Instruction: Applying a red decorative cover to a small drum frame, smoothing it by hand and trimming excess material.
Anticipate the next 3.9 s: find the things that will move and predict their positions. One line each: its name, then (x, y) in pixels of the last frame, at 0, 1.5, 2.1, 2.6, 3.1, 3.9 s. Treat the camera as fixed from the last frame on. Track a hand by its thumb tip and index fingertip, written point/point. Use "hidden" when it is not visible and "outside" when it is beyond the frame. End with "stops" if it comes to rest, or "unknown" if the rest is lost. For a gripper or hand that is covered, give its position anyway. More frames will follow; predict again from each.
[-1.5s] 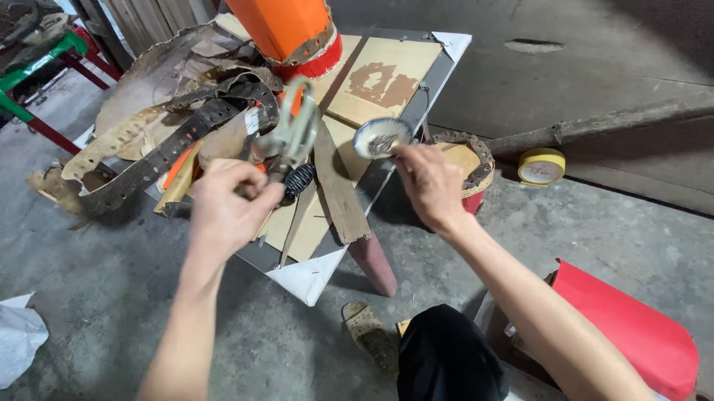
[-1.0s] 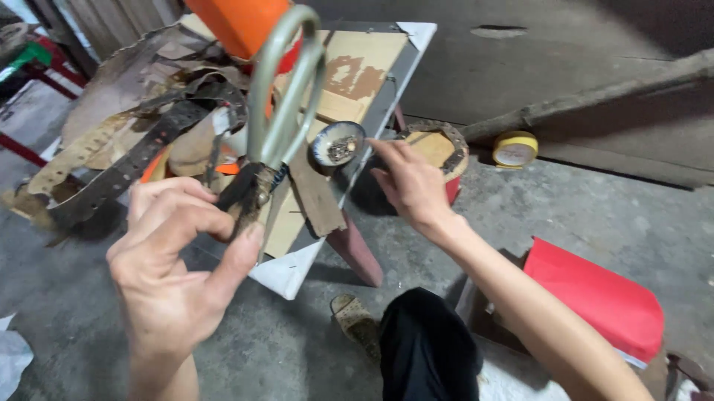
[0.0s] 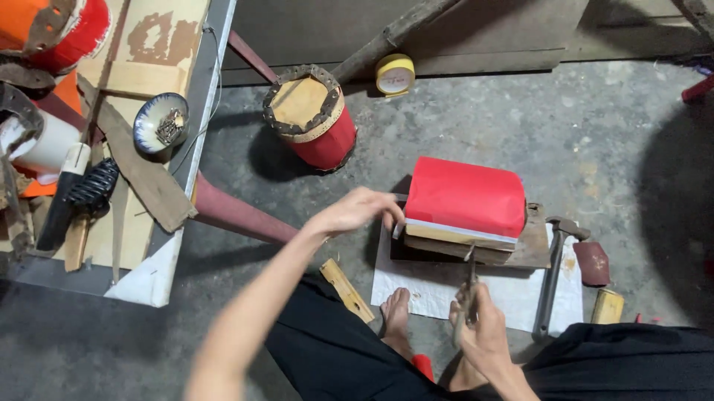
large metal scissors: (471, 284) (414, 270) (412, 265) (411, 263) stops
roll of white double-sided tape: (398, 226) (403, 213) (396, 212) (400, 211) stops
left hand: (387, 203)/(397, 225) (400, 205)/(403, 196) (406, 213)/(408, 207) stops
right hand: (452, 312)/(460, 298) (401, 276)/(411, 285) (397, 262)/(410, 273) (399, 259)/(413, 269) (396, 257)/(412, 266) (395, 254)/(410, 267)

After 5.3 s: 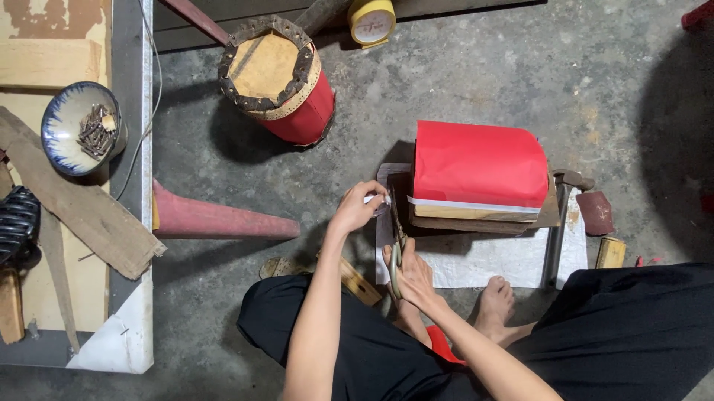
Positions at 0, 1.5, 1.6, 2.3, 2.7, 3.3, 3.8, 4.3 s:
large metal scissors: (397, 247) (416, 295) (419, 297) (390, 268) (356, 254) (350, 285) hidden hidden
roll of white double-sided tape: (375, 200) outside outside outside stops
left hand: (380, 199)/(385, 197) outside (37, 169)/outside (342, 198)/(345, 186) (296, 222)/(299, 209) (317, 217)/(321, 206) (393, 197)/(390, 187) (390, 200)/(391, 195)
right hand: (384, 248)/(400, 254) (416, 317)/(428, 291) (420, 308)/(431, 286) (392, 284)/(400, 269) (349, 265)/(358, 261) (350, 287)/(352, 279) (420, 222)/(416, 212) (415, 218)/(407, 210)

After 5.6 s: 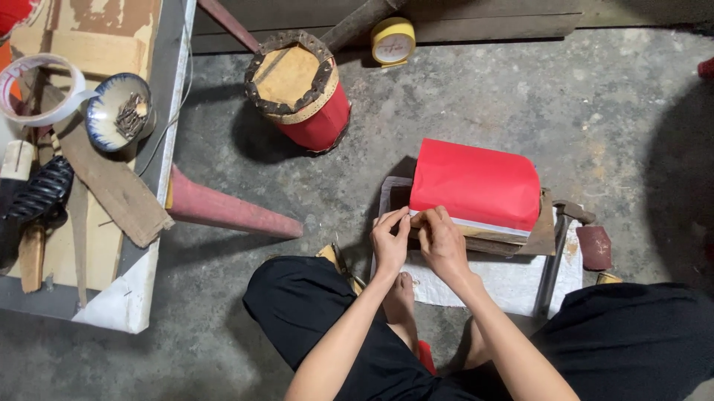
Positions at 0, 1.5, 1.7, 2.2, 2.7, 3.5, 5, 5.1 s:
left hand: (408, 219)/(410, 209) (411, 216)/(402, 208) (410, 216)/(403, 209) (404, 216)/(402, 208) (425, 215)/(397, 194) (424, 218)/(407, 200) (411, 215)/(401, 200) (404, 213)/(401, 203)
right hand: (424, 229)/(415, 223) (494, 230)/(525, 229) (500, 229)/(521, 229) (517, 232)/(523, 228) (451, 259)/(463, 234) (460, 266)/(468, 225) (475, 267)/(498, 231) (472, 266)/(489, 229)

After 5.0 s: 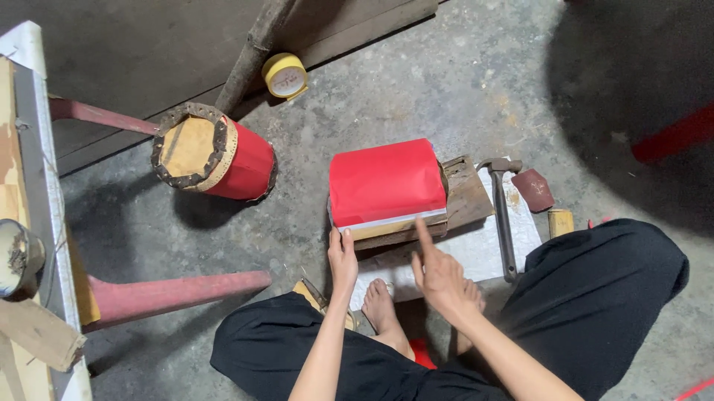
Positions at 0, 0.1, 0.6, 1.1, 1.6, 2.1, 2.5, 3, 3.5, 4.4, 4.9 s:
left hand: (348, 230)/(339, 218) (343, 230)/(341, 220) (351, 228)/(345, 219) (328, 224)/(338, 216) (343, 234)/(336, 220) (341, 230)/(341, 218) (339, 236)/(335, 221) (341, 238)/(328, 213) (416, 208)/(415, 196) (436, 209)/(435, 192) (436, 212)/(435, 194)
right hand: (417, 255)/(422, 216) (414, 256)/(412, 218) (429, 254)/(430, 214) (415, 248)/(406, 226) (357, 254)/(338, 226) (357, 246)/(339, 227) (354, 244)/(337, 231) (462, 200)/(455, 188) (439, 210)/(430, 200) (454, 209)/(448, 197) (453, 206)/(445, 198)

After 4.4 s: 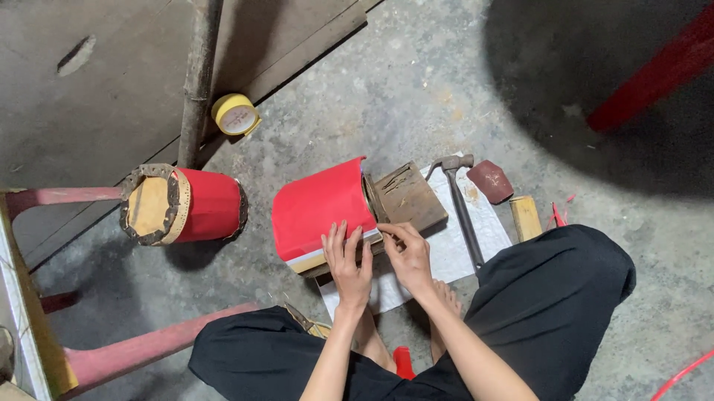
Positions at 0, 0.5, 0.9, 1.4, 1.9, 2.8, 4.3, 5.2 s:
left hand: (369, 241)/(361, 227) (369, 243)/(362, 228) (370, 245)/(361, 230) (370, 244)/(362, 229) (369, 245)/(361, 230) (367, 246)/(359, 231) (370, 244)/(362, 229) (379, 234)/(379, 231)

